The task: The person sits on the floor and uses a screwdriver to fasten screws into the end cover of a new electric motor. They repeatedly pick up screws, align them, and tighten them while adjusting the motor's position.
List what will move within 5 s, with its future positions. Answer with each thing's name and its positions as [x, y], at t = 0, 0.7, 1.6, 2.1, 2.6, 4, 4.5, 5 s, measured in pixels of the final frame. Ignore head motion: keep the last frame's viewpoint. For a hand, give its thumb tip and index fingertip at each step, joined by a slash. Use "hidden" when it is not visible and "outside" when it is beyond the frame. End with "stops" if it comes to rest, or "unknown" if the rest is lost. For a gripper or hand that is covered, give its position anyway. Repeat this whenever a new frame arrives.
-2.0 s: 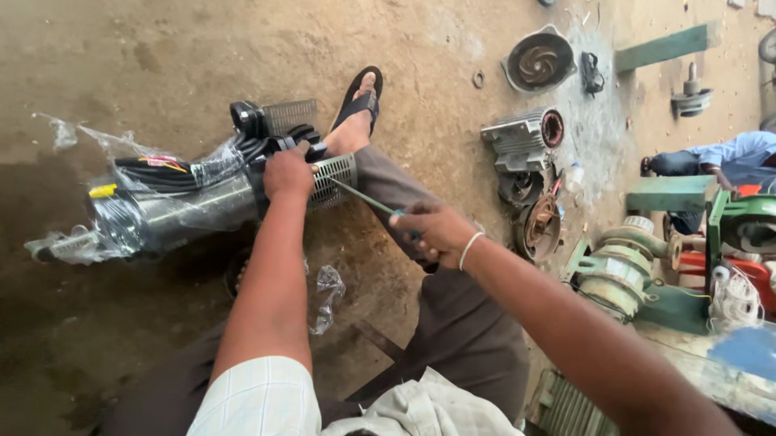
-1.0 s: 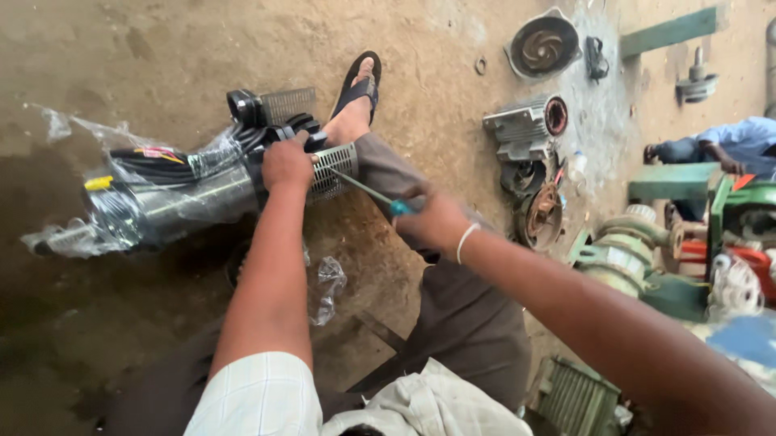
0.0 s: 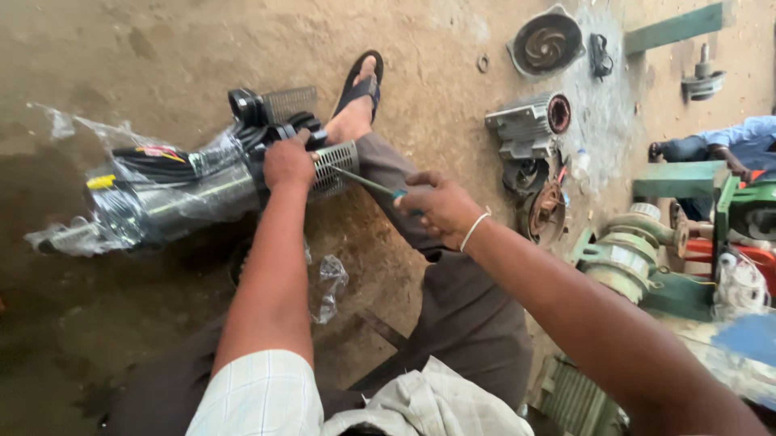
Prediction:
plastic-wrapped steel pump motor: [200, 191] [196, 187] [199, 182] [194, 173] [188, 170] [187, 168] [197, 176] [197, 176]
teal-handled screwdriver: [382, 189] [374, 189] [383, 188] [375, 180] [374, 175] hidden hidden hidden
handful of small screws: hidden hidden hidden hidden hidden hidden [328, 241] [364, 290]
left hand: [316, 152]/[308, 132] [313, 151]/[305, 134] [315, 146]/[308, 128] [308, 132]/[304, 117] [306, 134]/[299, 121] [239, 113]/[236, 123] [310, 214]/[335, 218] [351, 267]/[379, 275]
right hand: [406, 209]/[404, 188] [404, 219]/[393, 192] [407, 207]/[406, 195] [404, 213]/[407, 187] [399, 185]/[399, 176] [427, 222]/[424, 220] [409, 234]/[400, 219] [402, 334]/[401, 323]

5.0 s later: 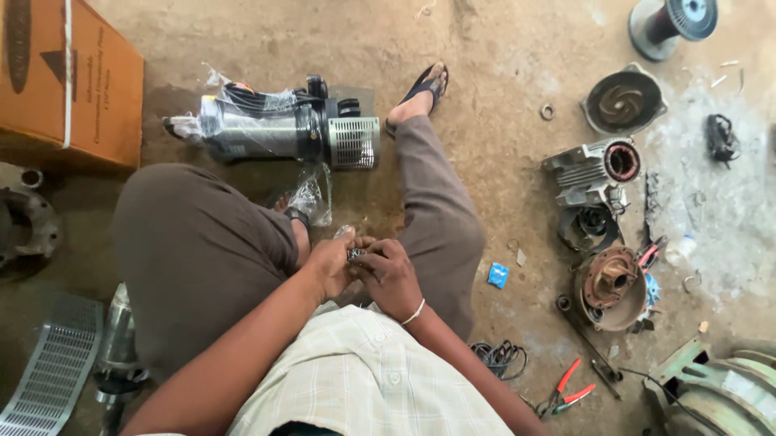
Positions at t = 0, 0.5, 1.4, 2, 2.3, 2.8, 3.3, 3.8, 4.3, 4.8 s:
handful of small screws: [355, 253] [363, 243] [368, 244] [366, 251] [362, 259] [359, 261] [363, 249] hidden hidden hidden
left hand: [350, 229]/[373, 245] [355, 211]/[385, 232] [342, 196]/[392, 224] [343, 205]/[385, 236] [356, 213]/[384, 242] [359, 214]/[391, 249] [366, 221]/[381, 240] [379, 242]/[384, 243] [295, 75]/[291, 87] [279, 60]/[280, 68]
right hand: [357, 272]/[355, 255] [364, 273]/[359, 259] [381, 236]/[381, 226] [380, 250]/[381, 238] [368, 255]/[369, 243] [365, 257]/[366, 246] [394, 244]/[392, 236] [394, 243]/[394, 232] [447, 182]/[432, 183] [395, 194]/[359, 200]

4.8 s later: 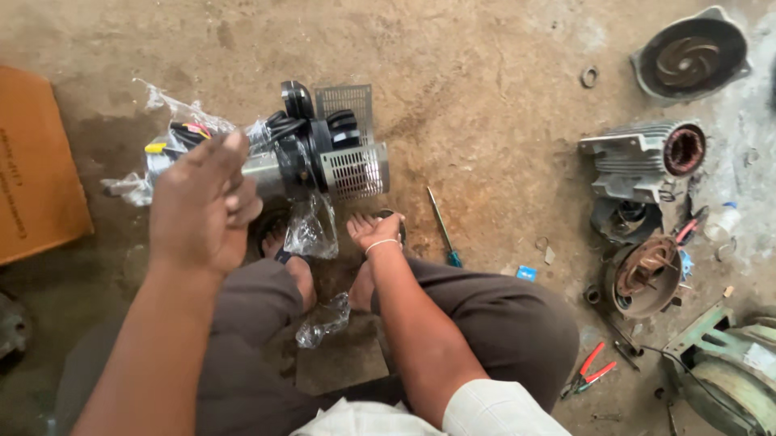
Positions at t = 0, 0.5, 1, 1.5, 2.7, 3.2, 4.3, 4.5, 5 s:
plastic-wrapped steel pump motor: [259, 168] [259, 168] [259, 168] [259, 168] [245, 193] [243, 191] [237, 174] stops
handful of small screws: hidden hidden hidden hidden hidden hidden [357, 279] [346, 255] [301, 220]
perforated metal strainer cover: [354, 170] [354, 170] [354, 170] [354, 170] [368, 191] [368, 198] [353, 178] stops
left hand: [235, 143]/[240, 151] [217, 140]/[224, 144] [338, 137]/[348, 130] [328, 84]/[334, 80] [285, 94]/[288, 108] [284, 97]/[281, 106] [363, 257]/[370, 262] [351, 232]/[358, 234] [291, 196]/[305, 198]
right hand: [406, 204]/[364, 208] [409, 197]/[360, 191] [445, 139]/[415, 142] [502, 186]/[481, 191] [330, 119]/[339, 116] [331, 126]/[341, 124] [397, 226]/[391, 225] [402, 218]/[400, 217] [439, 232]/[454, 223]

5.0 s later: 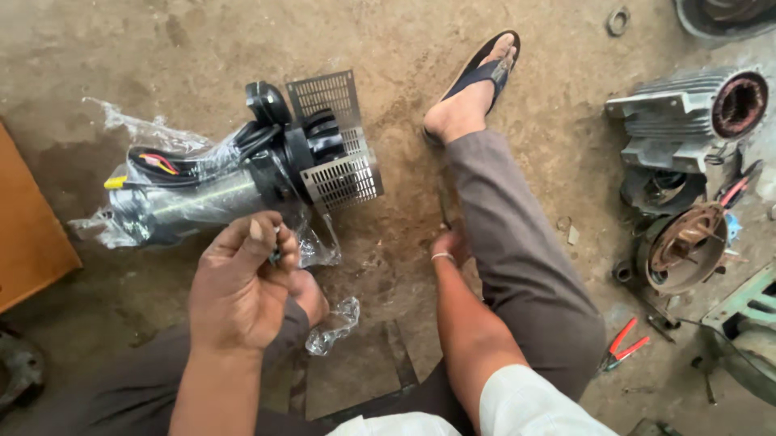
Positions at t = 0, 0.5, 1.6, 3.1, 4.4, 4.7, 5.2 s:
plastic-wrapped steel pump motor: [221, 188] [221, 188] [221, 188] [221, 188] [187, 183] [199, 182] [199, 196]
teal-handled screwdriver: [445, 218] [477, 343] [403, 334] [431, 223] [403, 236] stops
handful of small screws: [275, 248] [242, 262] hidden hidden hidden hidden hidden
perforated metal strainer cover: [342, 177] [342, 177] [342, 177] [342, 177] [355, 151] [362, 160] [358, 179]
left hand: [259, 222]/[278, 219] [208, 211]/[231, 214] [328, 202]/[334, 205] [298, 196]/[303, 204] [223, 93]/[214, 91] [214, 90]/[206, 83] [232, 121]/[225, 127]
right hand: [450, 214]/[467, 203] [461, 264]/[467, 253] [407, 336]/[412, 311] [427, 245]/[443, 229] [292, 112]/[303, 93] [431, 153]/[450, 142] [353, 101]/[354, 53]

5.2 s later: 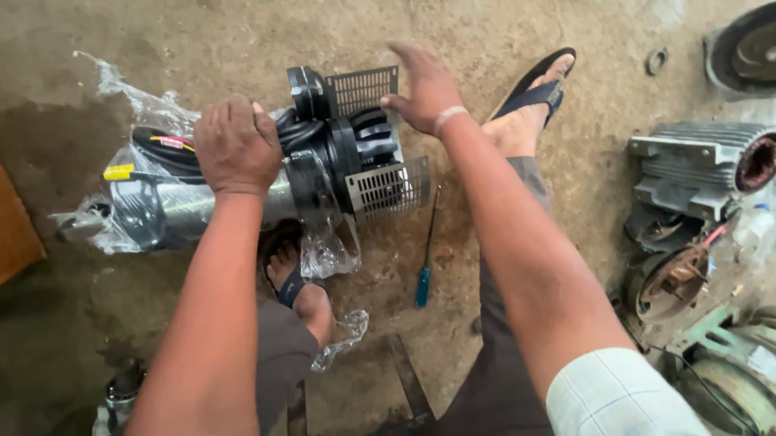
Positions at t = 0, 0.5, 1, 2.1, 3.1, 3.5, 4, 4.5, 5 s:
plastic-wrapped steel pump motor: [218, 194] [212, 200] [233, 207] [248, 251] [248, 254] [246, 252] [251, 243] [237, 246] [234, 258]
perforated metal strainer cover: [387, 188] [386, 195] [386, 215] [397, 215] [397, 221] [397, 219] [396, 218] [379, 213] [381, 225]
left hand: [260, 107]/[249, 112] [293, 50]/[291, 53] [295, 100]/[286, 101] [298, 180]/[297, 185] [352, 162]/[346, 160] [368, 182]/[366, 178] [372, 246]/[371, 254] [432, 201]/[428, 192] [441, 236]/[433, 227]
right hand: [387, 101]/[398, 49] [342, 103]/[351, 98] [361, 123]/[368, 126] [389, 235]/[379, 222] [374, 272]/[381, 244] [380, 272]/[382, 243] [386, 257]/[383, 237] [367, 275]/[369, 245] [353, 282]/[362, 257]

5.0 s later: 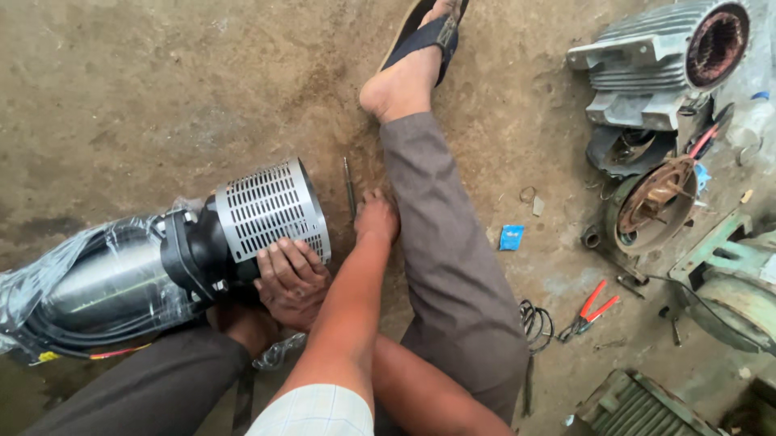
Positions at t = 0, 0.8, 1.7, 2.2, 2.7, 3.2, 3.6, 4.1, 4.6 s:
plastic-wrapped steel pump motor: [127, 279] [134, 257] [130, 263] [140, 240] [122, 252] [106, 286] stops
teal-handled screwdriver: [350, 194] [350, 194] [350, 194] [350, 194] [352, 200] [397, 203] [408, 386] [396, 380] [389, 357]
perforated metal strainer cover: [272, 212] [278, 200] [285, 216] [285, 200] [276, 189] [228, 276] stops
left hand: [388, 203]/[380, 195] [266, 187]/[263, 184] [251, 184]/[249, 173] [245, 143]/[245, 126] [219, 122]/[219, 118] [211, 181]/[222, 170] [261, 299]/[280, 291] [226, 347]/[245, 330] [214, 340]/[234, 319]
right hand: [260, 278]/[260, 251] [276, 263]/[273, 230] [354, 247]/[371, 230] [381, 224]/[384, 214] [345, 245]/[370, 226] [417, 271]/[430, 249] outside/[463, 412] outside/[457, 410] [442, 426]/[443, 390]

